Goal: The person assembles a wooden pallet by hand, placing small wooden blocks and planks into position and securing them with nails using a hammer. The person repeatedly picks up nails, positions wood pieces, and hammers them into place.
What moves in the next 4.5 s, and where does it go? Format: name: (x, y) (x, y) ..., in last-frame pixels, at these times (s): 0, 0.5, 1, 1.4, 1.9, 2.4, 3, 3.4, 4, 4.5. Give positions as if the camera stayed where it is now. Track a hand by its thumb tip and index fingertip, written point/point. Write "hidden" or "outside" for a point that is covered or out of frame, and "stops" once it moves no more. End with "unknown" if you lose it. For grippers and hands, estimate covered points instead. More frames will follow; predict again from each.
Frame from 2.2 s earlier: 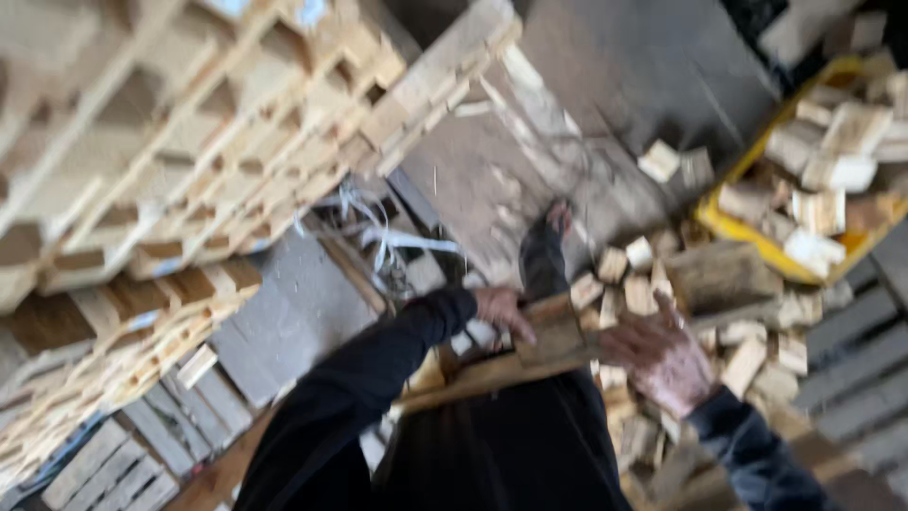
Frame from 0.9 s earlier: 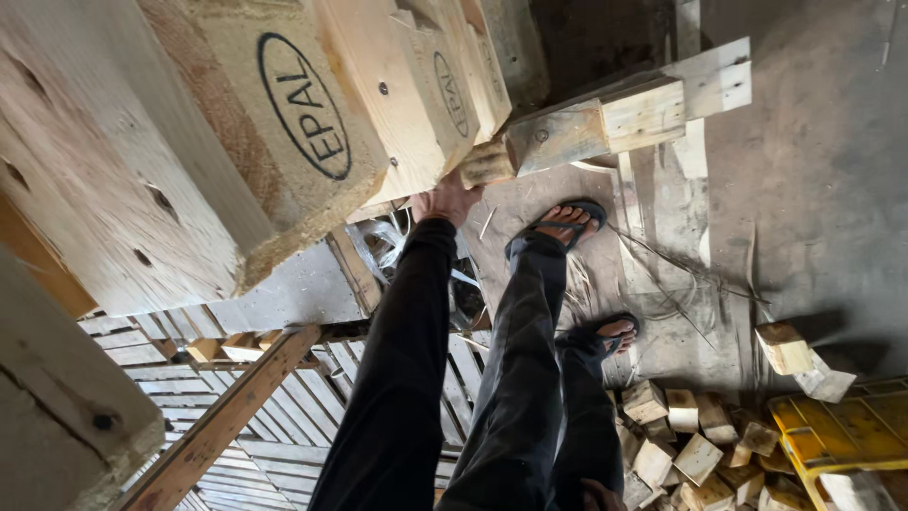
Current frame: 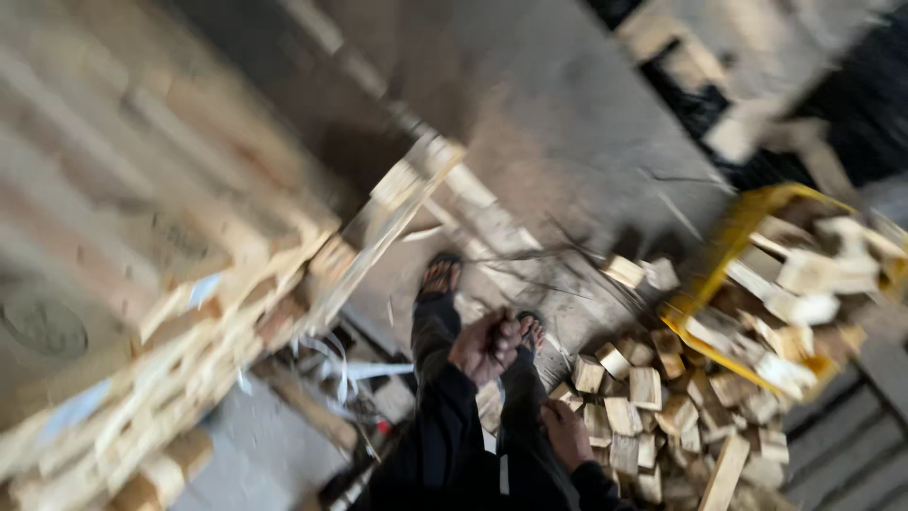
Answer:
handful of nails: (501, 338) (534, 491) (479, 483) outside outside hidden hidden hidden hidden hidden
wooden block stamped QX2-4201: hidden hidden hidden hidden hidden hidden (550, 453) (550, 453) (541, 460) (518, 498)
left hand: (501, 306)/(509, 315) (584, 469)/(580, 480) (501, 460)/(491, 471) outside outside outside outside outside (511, 458)/(511, 438) (521, 458)/(522, 442)
right hand: (539, 398)/(537, 391) (633, 509)/(620, 481) outside/(503, 507) outside outside outside outside outside (576, 492)/(563, 499) outside

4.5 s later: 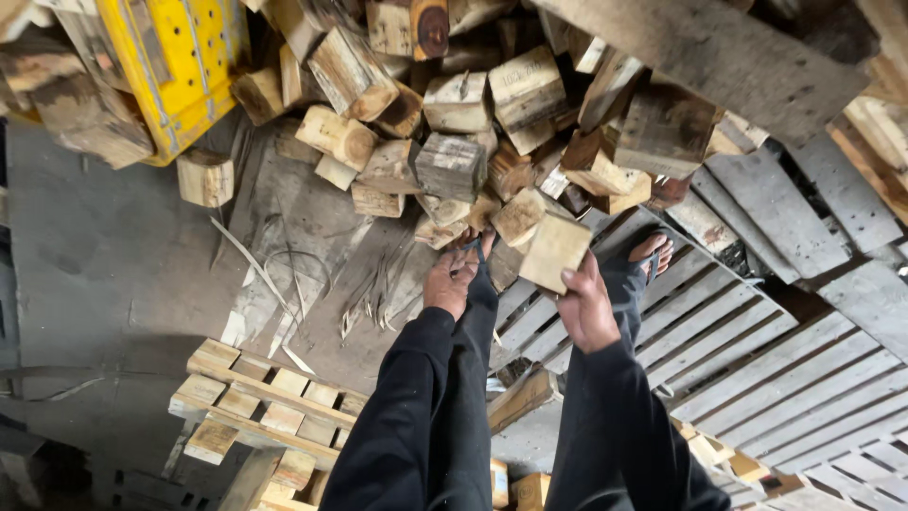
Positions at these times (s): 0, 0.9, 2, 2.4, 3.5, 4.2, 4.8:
wooden block stamped QX2-4201: (555, 251) (540, 271) (552, 268) (554, 259) outside outside outside
wooden block with nail holes: (392, 166) hidden (390, 163) (414, 188) hidden hidden hidden
left hand: (473, 266)/(461, 252) (370, 102)/(378, 84) (360, 167)/(369, 175) (400, 204)/(376, 176) unknown
right hand: (567, 274)/(569, 235) (543, 286)/(564, 251) (550, 284)/(567, 249) (551, 279)/(570, 248) outside outside outside

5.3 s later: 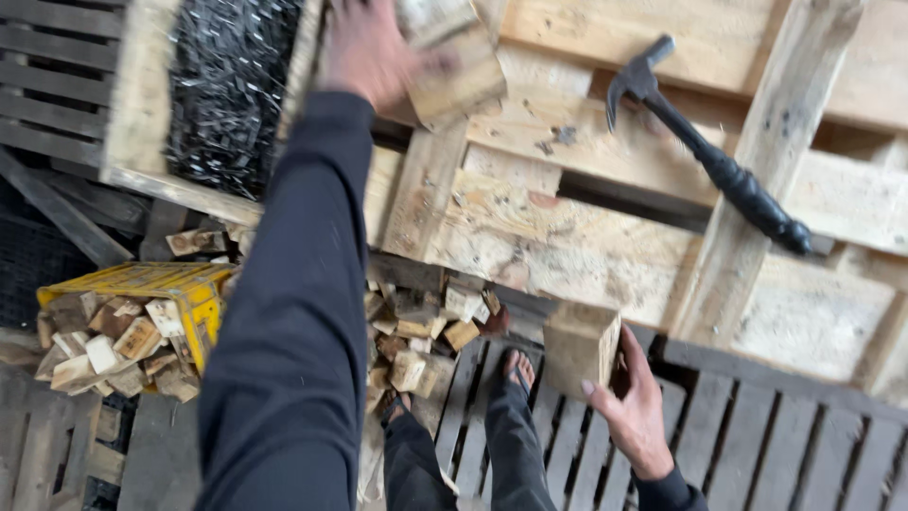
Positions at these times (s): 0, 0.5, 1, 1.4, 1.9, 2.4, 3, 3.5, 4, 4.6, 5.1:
wooden block stamped QX2-4201: (582, 349) (570, 151) (631, 313) (656, 322) (595, 265) (582, 284) (662, 317) (665, 309) (658, 300) (694, 328) (694, 328)
wooden block with nail holes: (457, 78) (501, 94) (556, 255) (572, 257) hidden hidden (555, 252) (562, 250) (560, 254) (612, 346) (716, 328)
pale wooden block with reddish end: (433, 18) (455, 44) (503, 210) (517, 222) (467, 214) hidden hidden hidden (504, 243) stops
claw hammer with black handle: (705, 152) (705, 152) (705, 152) (705, 152) (705, 152) (705, 152) (705, 152) (705, 152) (705, 152) (711, 159) (767, 155)
left hand: (461, 76)/outside (499, 72)/(419, 37) (552, 239)/(465, 188) (558, 242)/(475, 167) (559, 312)/(570, 193) (478, 273)/(537, 195) (530, 307)/(536, 193) (538, 305)/(553, 192) (541, 308)/(600, 196) (549, 326)/(646, 303) (741, 397)/(632, 268)
right hand: (585, 381)/(624, 322) (533, 164)/(613, 134) (594, 340)/(690, 301) (636, 341)/(718, 298) (664, 282)/(663, 246) (585, 300)/(599, 265) (651, 345)/(655, 268) (674, 340)/(673, 264) (672, 324)/(654, 253) (735, 231)/(752, 188) (771, 252)/(762, 240)

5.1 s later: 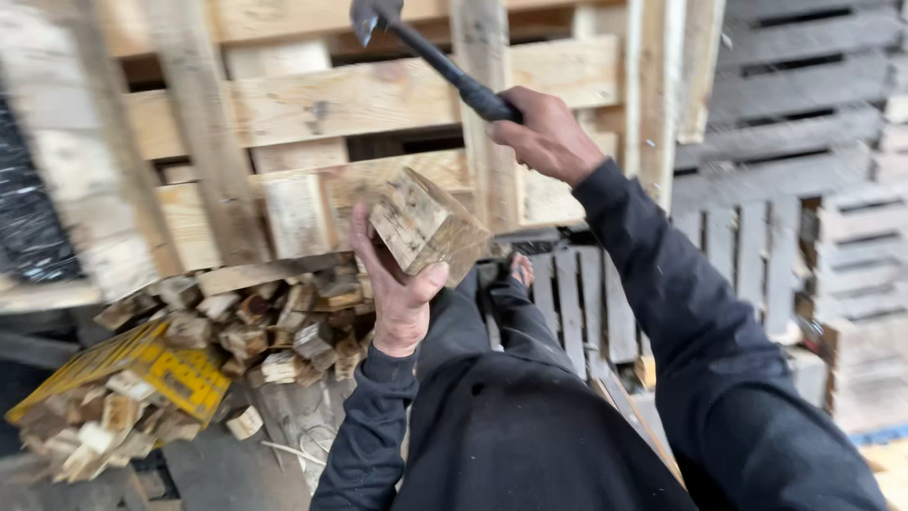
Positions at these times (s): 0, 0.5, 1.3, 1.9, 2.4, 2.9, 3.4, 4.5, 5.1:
wooden block with nail holes: (426, 227) (581, 158) (584, 189) (593, 190) (601, 184) (600, 186) (605, 189) (610, 177) (610, 177)
claw hammer with black handle: (443, 65) (612, 285) (662, 268) (711, 262) (690, 249) (735, 254) (733, 266) (544, 271) (542, 267)
left hand: (442, 271)/(371, 203) (617, 211)/(520, 152) (569, 209)/(552, 151) (574, 215)/(563, 161) (576, 208)/(558, 153) (573, 216)/(562, 160) (581, 218)/(569, 156) (432, 250)/(402, 195) (423, 192)/(415, 159)
right hand: (501, 134)/(505, 122) (583, 326)/(590, 335) (622, 304)/(616, 313) (668, 296)/(653, 312) (654, 298)/(644, 305) (678, 315)/(661, 316) (661, 327)/(647, 328) (547, 303)/(549, 316) (551, 298)/(550, 314)

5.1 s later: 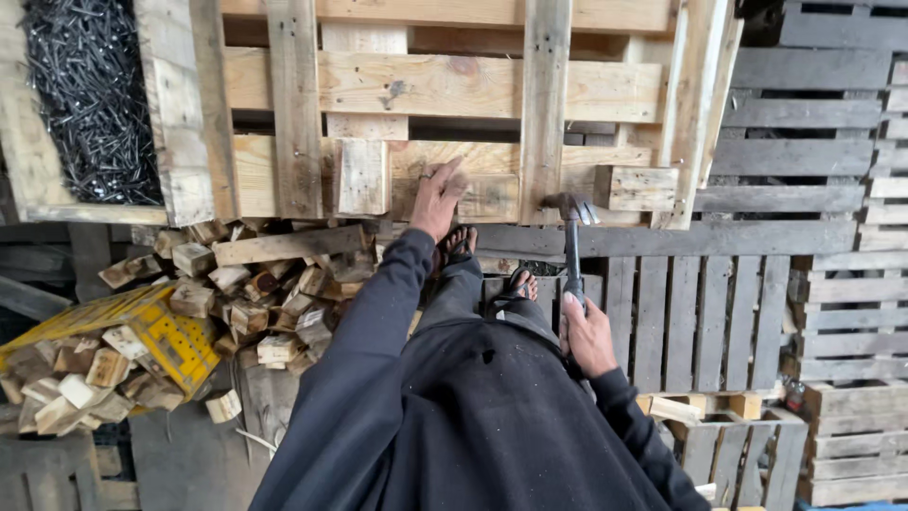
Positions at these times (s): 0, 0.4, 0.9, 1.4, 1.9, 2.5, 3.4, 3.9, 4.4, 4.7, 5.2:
pale wooden block with reddish end: (362, 176) (362, 176) (362, 176) (362, 176) (362, 176) (365, 167) (361, 193) (356, 192) (322, 212) stops
claw hammer with black handle: (573, 255) (538, 255) (533, 250) (584, 252) (584, 258) (479, 244) (526, 215) (500, 101) (484, 126) stops
left hand: (470, 182)/(462, 156) (476, 230)/(467, 173) (477, 227)/(470, 171) (478, 208)/(452, 163) (486, 227)/(469, 163) (388, 193)/(333, 170) (344, 226)/(351, 170) (396, 237)/(347, 156) (585, 164)/(590, 130) (699, 142)/(697, 119) (696, 71)/(689, 57)
right hand: (570, 295)/(566, 312) (551, 300)/(567, 287) (543, 289)/(557, 299) (576, 288)/(576, 305) (572, 297)/(569, 315) (491, 280)/(506, 284) (543, 267)/(553, 269) (535, 135)/(545, 109) (539, 329)/(534, 324) (647, 288)/(637, 279) (665, 148)/(670, 146)

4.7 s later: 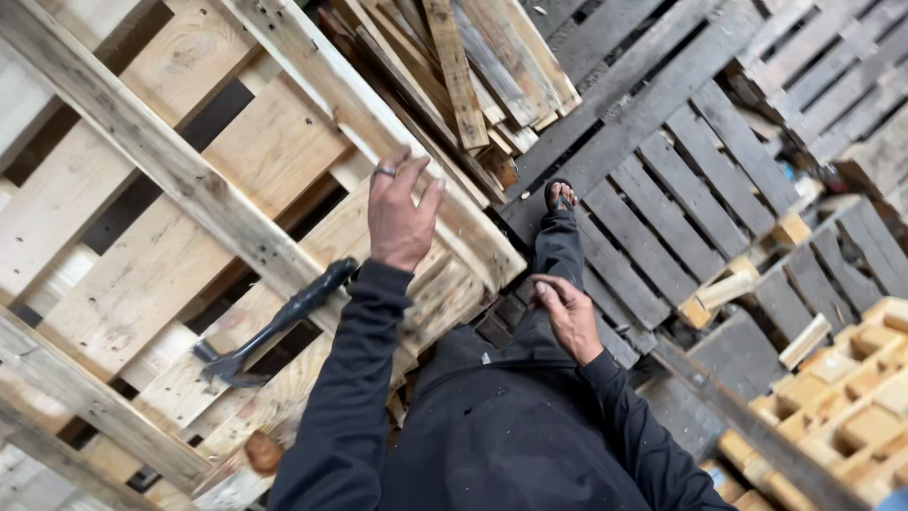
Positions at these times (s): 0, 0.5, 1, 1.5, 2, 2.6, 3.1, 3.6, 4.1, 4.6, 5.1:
dark grey plank: hidden hidden (443, 151) (453, 143) (564, 70) (127, 68) (215, 121) stops
pale yellow plank: hidden (408, 4) (375, 12) outside outside outside (43, 41) stops
cracked brown plank: hidden hidden hidden (378, 67) (378, 67) hidden hidden (391, 88) (410, 82) (454, 66) outside
left hand: (441, 183)/(425, 162) (399, 104)/(385, 98) (406, 110)/(392, 110) (403, 102)/(391, 98) (442, 108)/(430, 131) (437, 88)/(429, 117) (430, 102)/(422, 108) (421, 121)/(412, 143) (420, 114)/(409, 132) (418, 107)/(410, 134) (443, 37)/(458, 49)
right hand: (542, 289)/(532, 282) (478, 122)/(486, 110) (382, 112)/(398, 77) (444, 114)/(436, 93) (561, 49)/(543, 13) outside (348, 16)/outside (412, 159)/(421, 132) (438, 138)/(434, 117) (488, 98)/(485, 90) (613, 91)/(604, 61)

